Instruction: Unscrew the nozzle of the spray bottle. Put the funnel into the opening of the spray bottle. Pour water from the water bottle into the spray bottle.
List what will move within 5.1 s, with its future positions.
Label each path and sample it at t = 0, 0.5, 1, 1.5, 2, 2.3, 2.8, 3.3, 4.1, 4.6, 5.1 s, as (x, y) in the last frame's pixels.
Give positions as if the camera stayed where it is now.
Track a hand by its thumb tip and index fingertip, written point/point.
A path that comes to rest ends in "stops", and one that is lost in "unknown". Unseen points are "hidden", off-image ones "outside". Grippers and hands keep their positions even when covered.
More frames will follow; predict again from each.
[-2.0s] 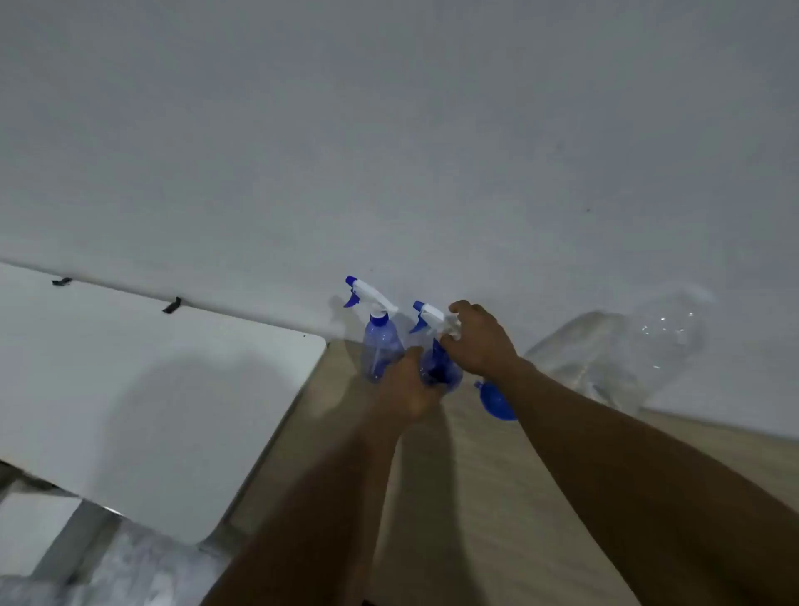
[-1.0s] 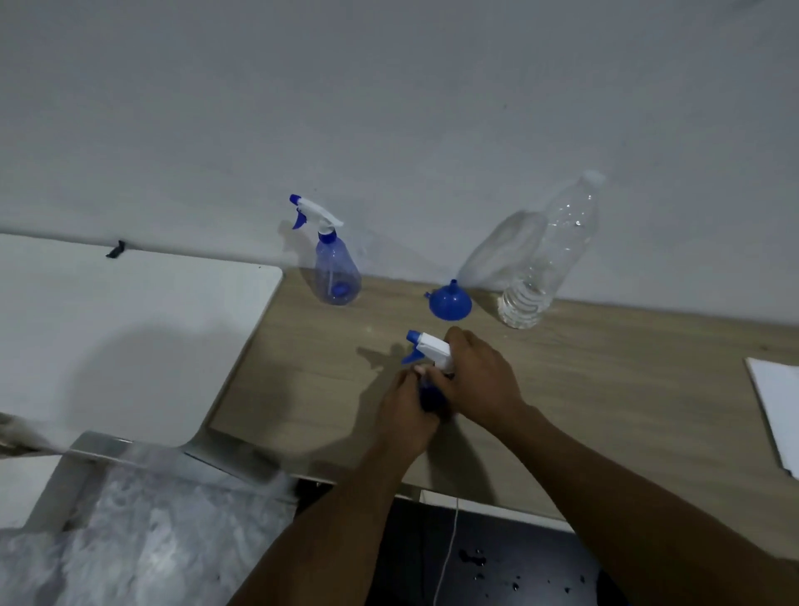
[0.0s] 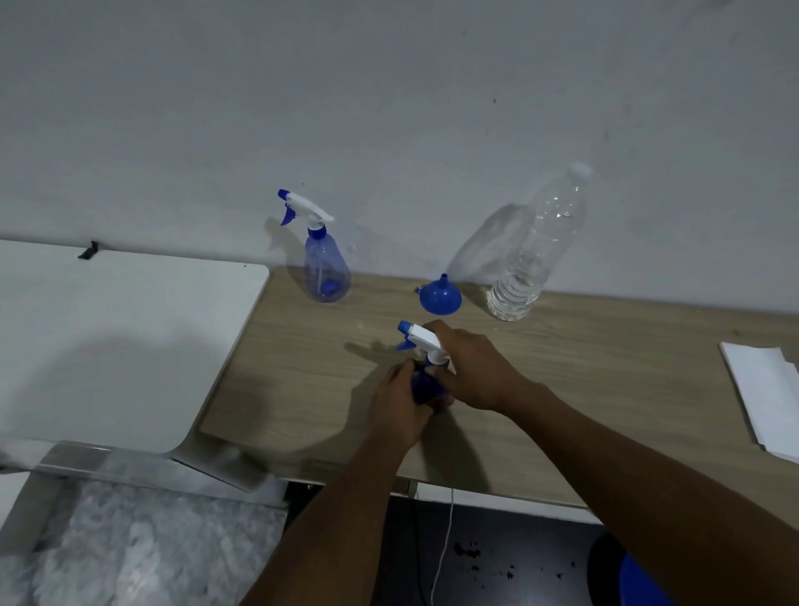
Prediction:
white spray nozzle with light blue trigger: (423, 339) (436, 330) (512, 252) (473, 369) stops
blue plastic funnel: (439, 296) (439, 296) (439, 296) (439, 296) (429, 301) (437, 294) (425, 314) (443, 320) (435, 342) stops
left hand: (441, 399)/(424, 372) (440, 401)/(424, 371) (454, 401)/(427, 372) (448, 397)/(422, 369) (447, 393)/(420, 363) (450, 395)/(421, 368) (446, 394)/(423, 370) (448, 393)/(424, 367) (452, 391)/(426, 366) (439, 422)/(397, 400) (595, 328)/(545, 299)
right hand: (428, 372)/(418, 333) (435, 359)/(424, 344) (513, 231)/(503, 268) (456, 318)/(476, 304) (423, 300)/(434, 277) (431, 276)/(427, 282) (424, 324)/(445, 298) (452, 357)/(466, 336) (451, 379)/(455, 337) (499, 384)/(518, 335) (559, 170)/(576, 156)

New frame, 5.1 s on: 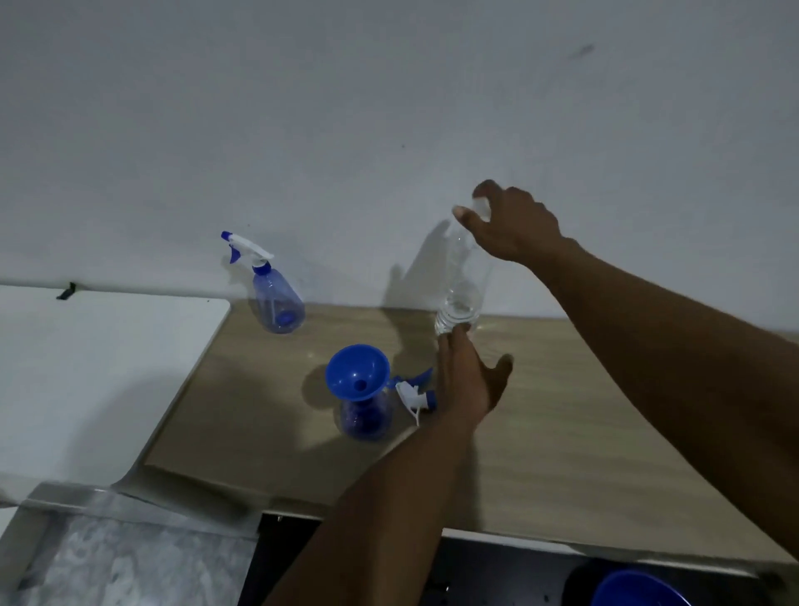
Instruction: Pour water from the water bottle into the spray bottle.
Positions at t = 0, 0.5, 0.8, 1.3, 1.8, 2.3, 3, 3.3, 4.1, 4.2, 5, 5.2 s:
large clear water bottle: (466, 271) (486, 304) (485, 310) (485, 315) (484, 315) (488, 310) (475, 258) (463, 322) (468, 349) (467, 348) (469, 341) (471, 341)
small white bottle cap: (481, 205) (503, 238) (505, 243) (501, 250) (560, 268) (515, 438) stops
left hand: (511, 353)/(469, 326) (517, 325)/(468, 300) (517, 338)/(473, 305) (510, 344)/(473, 309) (511, 349)/(470, 313) (507, 373)/(454, 324) (371, 444)/(343, 447) (388, 424)/(356, 395) (381, 422)/(365, 399) stops
right hand: (458, 207)/(481, 191) (478, 239)/(506, 235) (479, 258)/(500, 239) (485, 272)/(501, 248) (545, 272)/(551, 265) (524, 396)/(536, 376) (447, 283)/(477, 240) (448, 356)/(440, 295) (469, 376)/(438, 320) (469, 373)/(440, 320) (473, 365)/(441, 313) (476, 363)/(443, 313)

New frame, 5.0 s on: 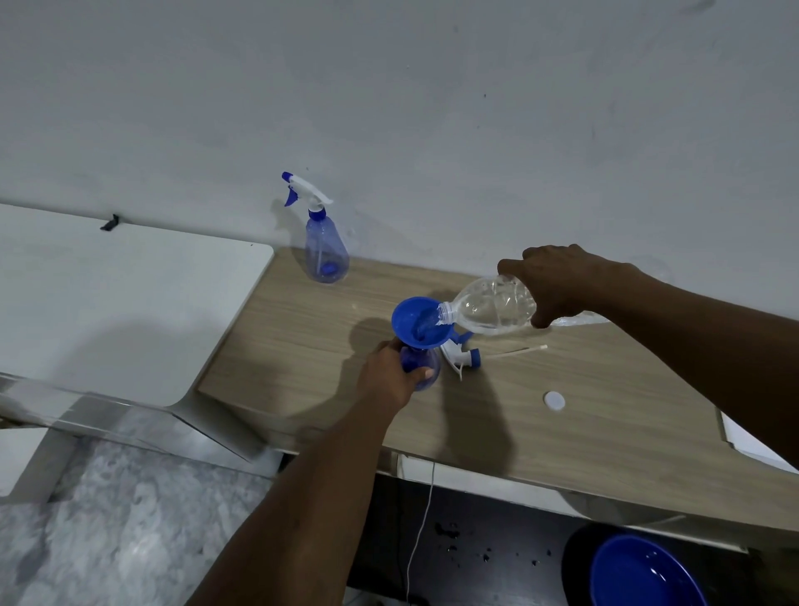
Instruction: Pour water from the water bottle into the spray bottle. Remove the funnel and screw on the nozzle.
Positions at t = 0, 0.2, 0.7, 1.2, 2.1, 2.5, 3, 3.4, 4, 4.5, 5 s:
round dark blue spray bottle: (419, 366) (420, 366) (420, 366) (420, 366) (419, 371) (419, 370) (418, 370) (419, 369) (400, 359) (391, 357) (385, 365)
blue plastic funnel: (422, 322) (422, 322) (422, 322) (422, 322) (419, 322) (420, 318) (419, 318) (419, 317) (421, 313) (417, 307) (401, 341)
large clear water bottle: (529, 301) (531, 301) (528, 303) (521, 264) (533, 264) stops
left hand: (431, 372)/(413, 349) (432, 372)/(413, 349) (432, 373)/(413, 348) (432, 373)/(415, 354) (424, 369)/(430, 372) (422, 370)/(411, 350) (420, 371)/(412, 353) (426, 370)/(413, 352) (416, 370)/(397, 349) (405, 371)/(385, 351) (400, 378)/(380, 356)
right hand: (533, 323)/(503, 272) (536, 322)/(505, 272) (531, 328)/(504, 274) (498, 289)/(524, 240) (394, 354)/(424, 283) (401, 349)/(427, 277) (399, 349)/(425, 276) (401, 347)/(424, 278) (413, 316)/(413, 284) (408, 312)/(433, 308) (436, 364)/(459, 340)

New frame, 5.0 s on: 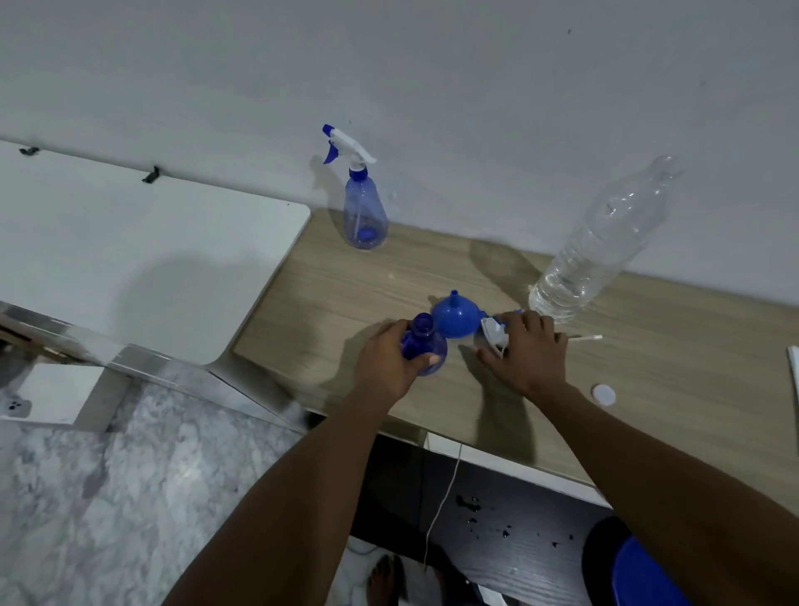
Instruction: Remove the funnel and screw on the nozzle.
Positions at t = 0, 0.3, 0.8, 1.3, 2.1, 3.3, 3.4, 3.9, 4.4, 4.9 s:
round dark blue spray bottle: (423, 344) (433, 350) (451, 359) (450, 362) (445, 360) (443, 365) (445, 364) (447, 363) (445, 369) (476, 396)
white spray nozzle with light blue trigger: (496, 332) (496, 339) (503, 207) (449, 310) (442, 318) (443, 315) (445, 314) (453, 318) (454, 325) (454, 302)
left hand: (437, 357)/(417, 332) (443, 366)/(426, 340) (460, 374)/(446, 344) (456, 375)/(443, 348) (450, 377)/(443, 347) (453, 377)/(447, 351) (454, 379)/(446, 352) (461, 377)/(449, 342) (460, 394)/(442, 351) (478, 415)/(459, 388)
right hand: (476, 345)/(503, 320) (492, 348)/(507, 333) (523, 210)/(510, 217) (459, 321)/(462, 313) (447, 342)/(453, 317) (432, 346)/(451, 308) (440, 343)/(452, 310) (437, 340)/(462, 325) (440, 340)/(458, 332) (440, 305)/(437, 306)

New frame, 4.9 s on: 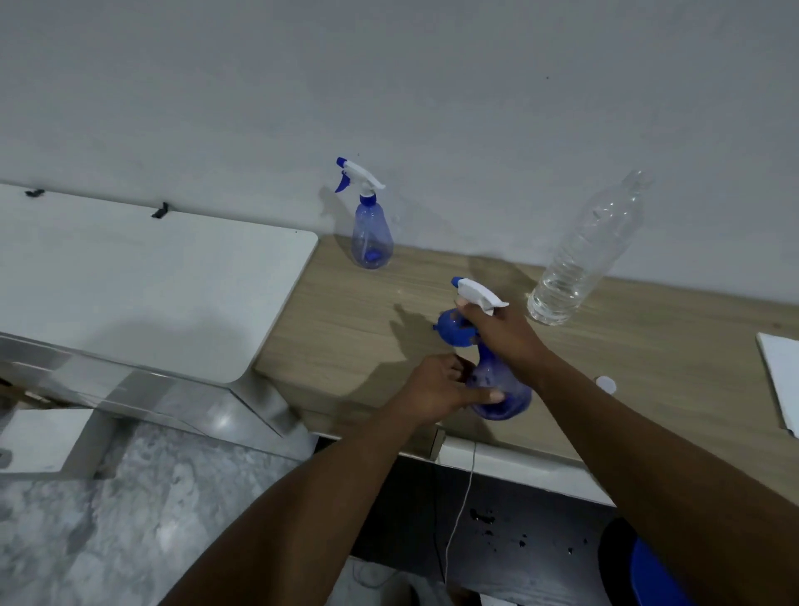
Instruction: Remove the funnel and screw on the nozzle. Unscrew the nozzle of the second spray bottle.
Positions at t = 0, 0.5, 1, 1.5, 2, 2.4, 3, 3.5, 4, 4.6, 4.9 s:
round dark blue spray bottle: (498, 386) (526, 403) (533, 401) (439, 318) (448, 258) (451, 268) stops
white spray nozzle with light blue trigger: (478, 296) (460, 325) (458, 329) (427, 238) (448, 205) (454, 219) stops
tapered translucent blue spray bottle: (371, 234) (371, 234) (371, 234) (371, 234) (371, 234) (371, 234) (362, 251) (428, 353) (439, 358) (448, 359) (447, 359)
white spray nozzle with dark blue trigger: (360, 175) (360, 175) (360, 175) (360, 175) (360, 175) (360, 175) (351, 178) (417, 297) (431, 301) (443, 305) (445, 307)
left hand: (503, 400)/(479, 383) (335, 364)/(323, 357) (349, 360)/(338, 350) (359, 323)/(345, 313) (377, 294)/(359, 283) (376, 262)/(356, 251) (379, 267)/(336, 243) (445, 374)/(415, 340) (460, 376)/(426, 341) (468, 382)/(434, 348) (469, 384)/(431, 347)
right hand: (460, 305)/(455, 308) (448, 336)/(450, 344) (446, 342)/(455, 354) (425, 253)/(435, 256) (449, 219)/(454, 224) (409, 190)/(420, 172) (360, 194)/(369, 191) (421, 324)/(432, 302) (430, 338)/(445, 303) (438, 353)/(443, 312) (446, 338)/(440, 322)

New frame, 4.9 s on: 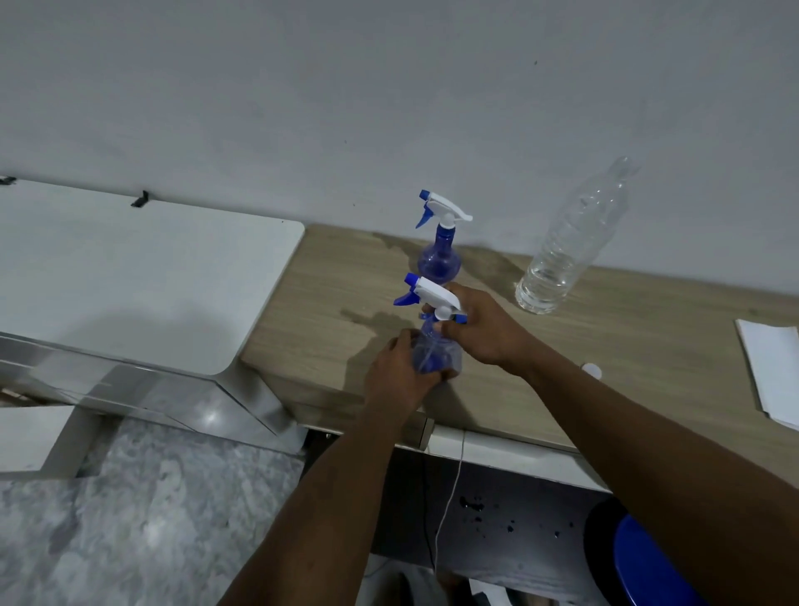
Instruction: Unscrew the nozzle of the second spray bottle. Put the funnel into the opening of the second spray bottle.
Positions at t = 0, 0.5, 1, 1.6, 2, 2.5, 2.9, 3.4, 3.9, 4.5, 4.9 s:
blue plastic funnel: (452, 317) (452, 317) (452, 317) (452, 317) (452, 317) (452, 317) (446, 311) (441, 259) (445, 275) (457, 285) (457, 285)
white spray nozzle with dark blue trigger: (433, 295) (434, 287) (435, 293) (470, 200) (519, 182) (483, 346) stops
left hand: (457, 372)/(419, 336) (458, 373)/(420, 334) (460, 373)/(420, 336) (462, 374)/(422, 341) (464, 374)/(425, 341) (453, 368)/(413, 336) (448, 365)/(412, 335) (454, 364)/(413, 339) (457, 367)/(420, 338) (468, 360)/(434, 331) (469, 356)/(436, 328)
right hand: (434, 327)/(429, 311) (442, 279)/(433, 285) (437, 319)/(427, 291) (492, 194)/(469, 194) (535, 167)/(517, 175) (475, 354)/(487, 346) (440, 315)/(448, 288) (427, 257)/(450, 230) (441, 294)/(463, 266) (527, 278)/(571, 258) (540, 232)/(592, 222)

